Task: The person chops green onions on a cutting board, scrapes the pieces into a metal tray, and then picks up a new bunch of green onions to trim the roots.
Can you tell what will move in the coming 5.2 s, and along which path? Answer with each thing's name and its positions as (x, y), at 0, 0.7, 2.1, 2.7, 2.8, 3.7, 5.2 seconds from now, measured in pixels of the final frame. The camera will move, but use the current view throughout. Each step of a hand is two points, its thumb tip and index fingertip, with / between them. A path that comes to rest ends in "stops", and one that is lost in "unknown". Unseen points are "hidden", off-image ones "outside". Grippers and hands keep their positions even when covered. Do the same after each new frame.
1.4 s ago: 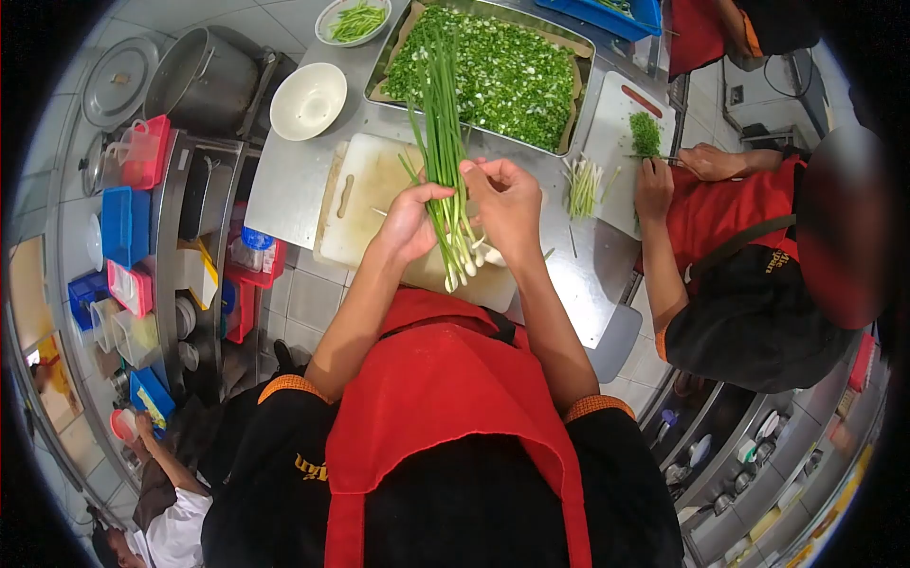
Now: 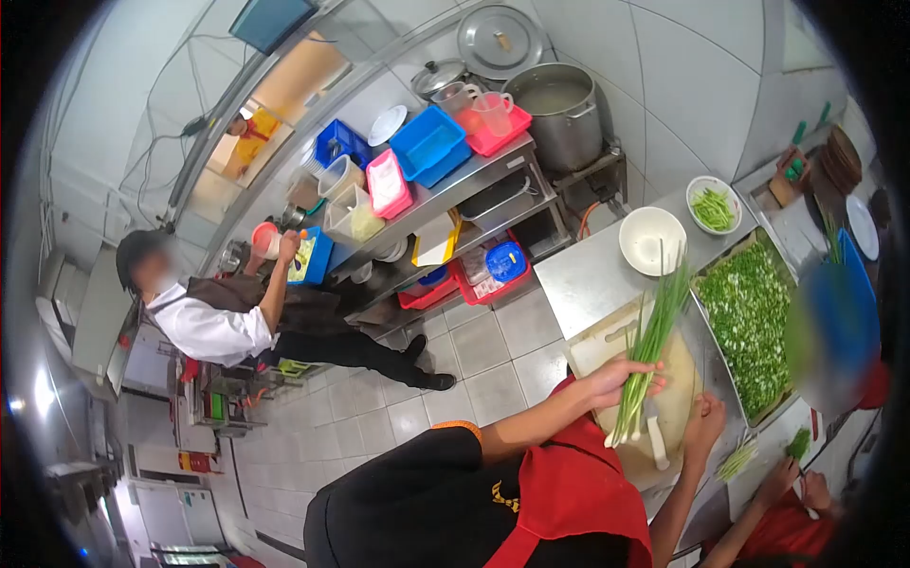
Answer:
bunch of green onions: (647, 355) (664, 343) (695, 347) (631, 333) (626, 332) (657, 335) (677, 344)
thin wilted green onion strand: hidden hidden (760, 423) (720, 404) stops
single green onion with white bulb: hidden hidden hidden hidden hidden (675, 350) (694, 375)
left hand: (652, 363)/(660, 357) (674, 363)/(683, 356) (690, 380)/(705, 360) (637, 339)/(650, 323) (631, 337)/(643, 323) (661, 362)/(679, 341) (694, 382)/(694, 355)
right hand: (701, 398)/(704, 397) (659, 393)/(666, 383) (706, 405)/(698, 401) (687, 416)/(696, 423) (694, 416)/(700, 422) (658, 401)/(657, 391) (696, 409)/(682, 407)

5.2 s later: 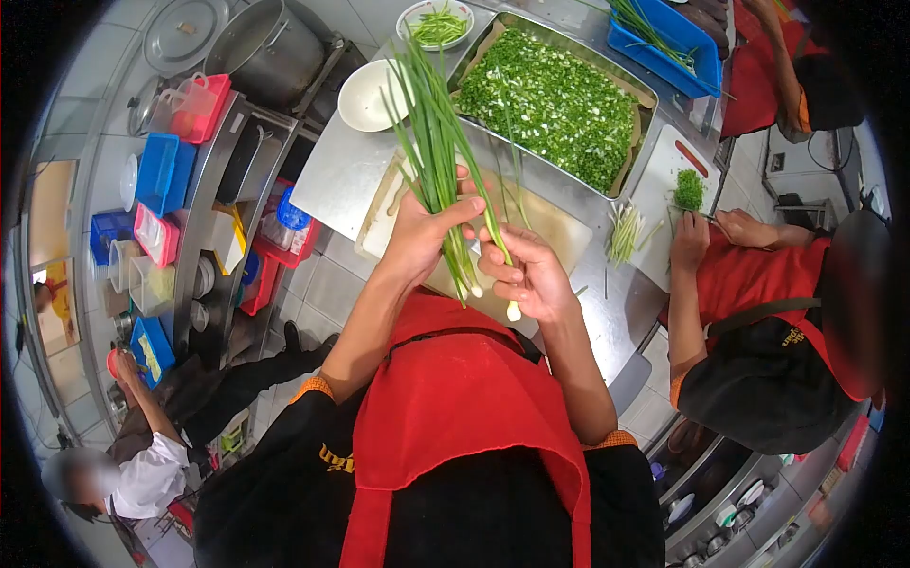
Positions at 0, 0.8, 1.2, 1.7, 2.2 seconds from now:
bunch of green onions: (437, 173) (427, 171) (356, 147) (436, 166) (451, 182)
single green onion with white bulb: (479, 192) (499, 194) (509, 191) (469, 221) (533, 241)
left hand: (480, 199)/(467, 171) (469, 186)/(465, 177) (397, 185)/(392, 189) (420, 183)/(409, 172) (419, 170)/(413, 150)
right hand: (510, 224)/(490, 234) (518, 216)/(507, 215) (536, 220)/(533, 222) (527, 242)/(527, 239) (588, 287)/(591, 282)

